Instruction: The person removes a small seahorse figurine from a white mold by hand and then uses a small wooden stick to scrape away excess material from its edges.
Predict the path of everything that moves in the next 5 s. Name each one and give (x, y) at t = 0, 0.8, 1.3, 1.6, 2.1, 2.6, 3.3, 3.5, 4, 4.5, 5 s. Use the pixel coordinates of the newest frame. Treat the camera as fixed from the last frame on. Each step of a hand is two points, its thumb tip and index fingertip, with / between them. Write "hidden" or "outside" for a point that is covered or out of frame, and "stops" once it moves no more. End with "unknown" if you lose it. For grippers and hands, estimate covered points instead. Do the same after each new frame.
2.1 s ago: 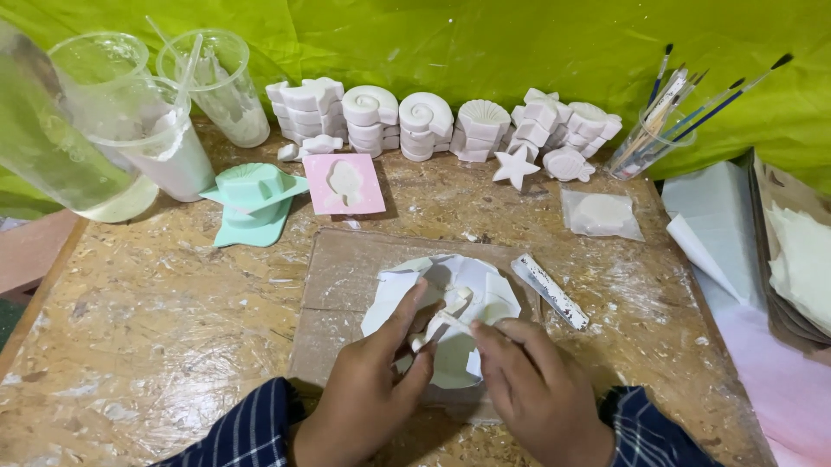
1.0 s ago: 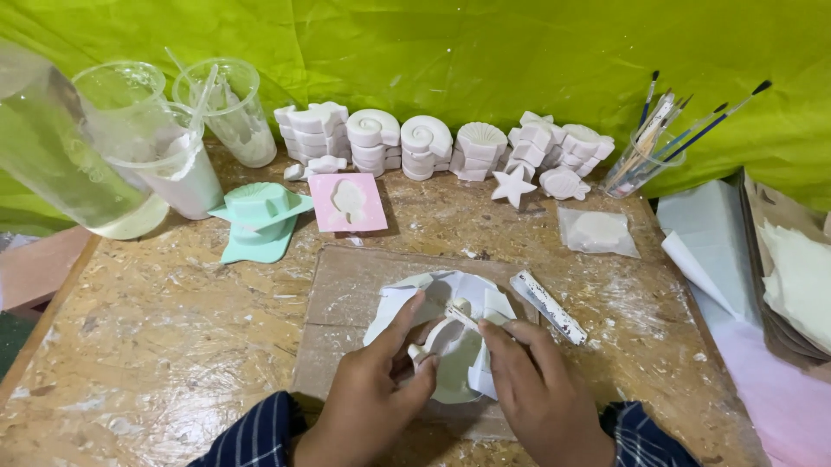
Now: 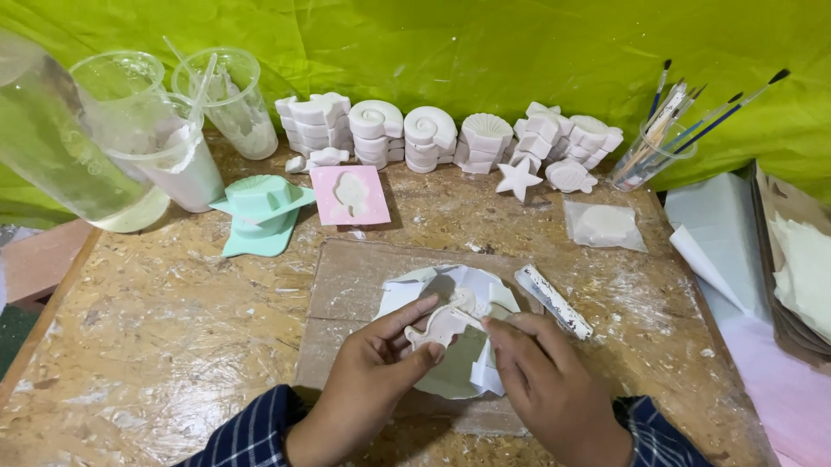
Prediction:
white seahorse figurine: (443, 323) (445, 329) (442, 327) (440, 321) (443, 316) (443, 324) (436, 352) (428, 361) (422, 352) (434, 350) (434, 354)
small flat scraping stick: (476, 323) (468, 324) (459, 332) (452, 342) (455, 354) (487, 328) (480, 345) (481, 343) (482, 338) (472, 341) (464, 356)
left hand: (438, 348)/(435, 297) (444, 360)/(442, 308) (442, 362)/(439, 296) (437, 364)/(425, 290) (440, 363)/(426, 292) (436, 353)/(429, 316) (423, 323)/(427, 292) (429, 336)/(419, 319) (435, 348)/(432, 310) (429, 339)/(452, 317) (430, 342)/(435, 330)
right hand: (504, 349)/(491, 324) (491, 353)/(484, 326) (491, 361)/(481, 334) (482, 367)/(470, 342) (471, 381)/(462, 342) (505, 355)/(503, 320) (506, 364)/(503, 338) (509, 365)/(503, 340) (507, 363)/(502, 333) (501, 364)/(493, 334) (491, 370)/(482, 347)

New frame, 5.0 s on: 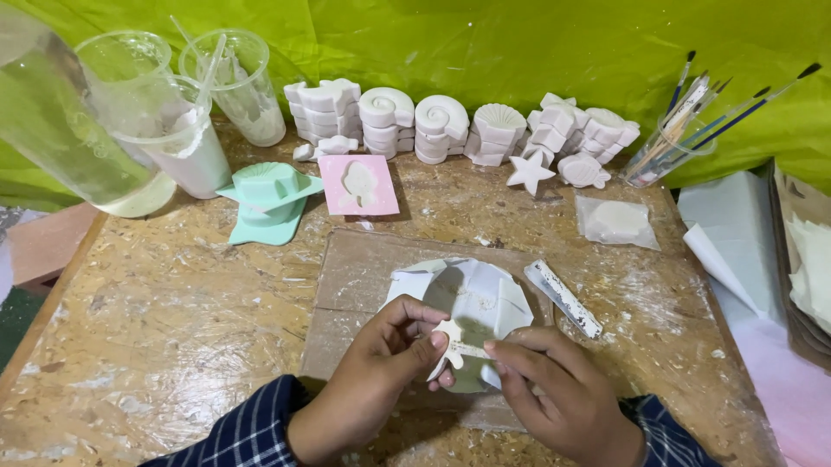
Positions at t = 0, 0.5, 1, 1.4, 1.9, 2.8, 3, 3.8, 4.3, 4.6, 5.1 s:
small flat scraping stick: (475, 352) (471, 354) (468, 348) (468, 342) (475, 335) (478, 330) (482, 326) (478, 325) (466, 333) stops
left hand: (441, 336)/(446, 324) (436, 326)/(441, 316) (436, 325)/(451, 300) (438, 329)/(440, 309) (443, 334)/(433, 315) (452, 353)/(434, 312) (454, 355)/(435, 312) (451, 351)/(435, 307) stops
right hand: (502, 366)/(494, 342) (503, 367)/(491, 345) (504, 362)/(489, 342) (502, 355)/(489, 336) (509, 353)/(496, 332) (502, 353)/(496, 326) (507, 346)/(501, 325) (501, 350)/(493, 324) (495, 358)/(485, 333) stops

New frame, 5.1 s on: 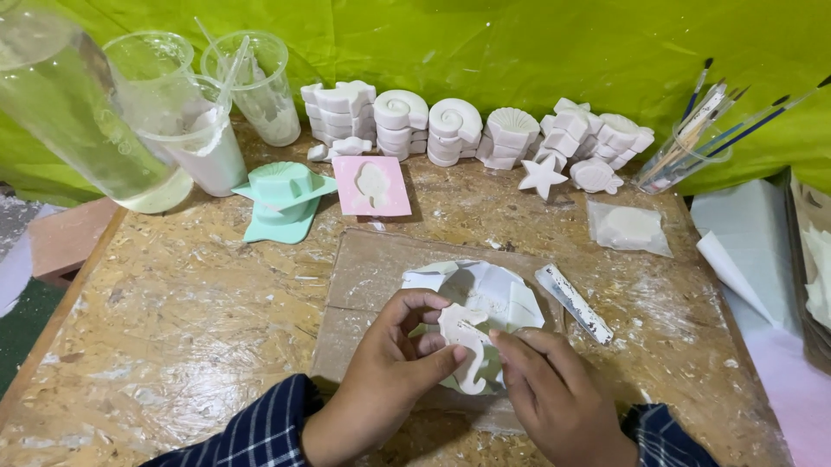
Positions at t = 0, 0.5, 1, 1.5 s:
white seahorse figurine: (467, 345) (466, 343) (453, 332) (450, 335)

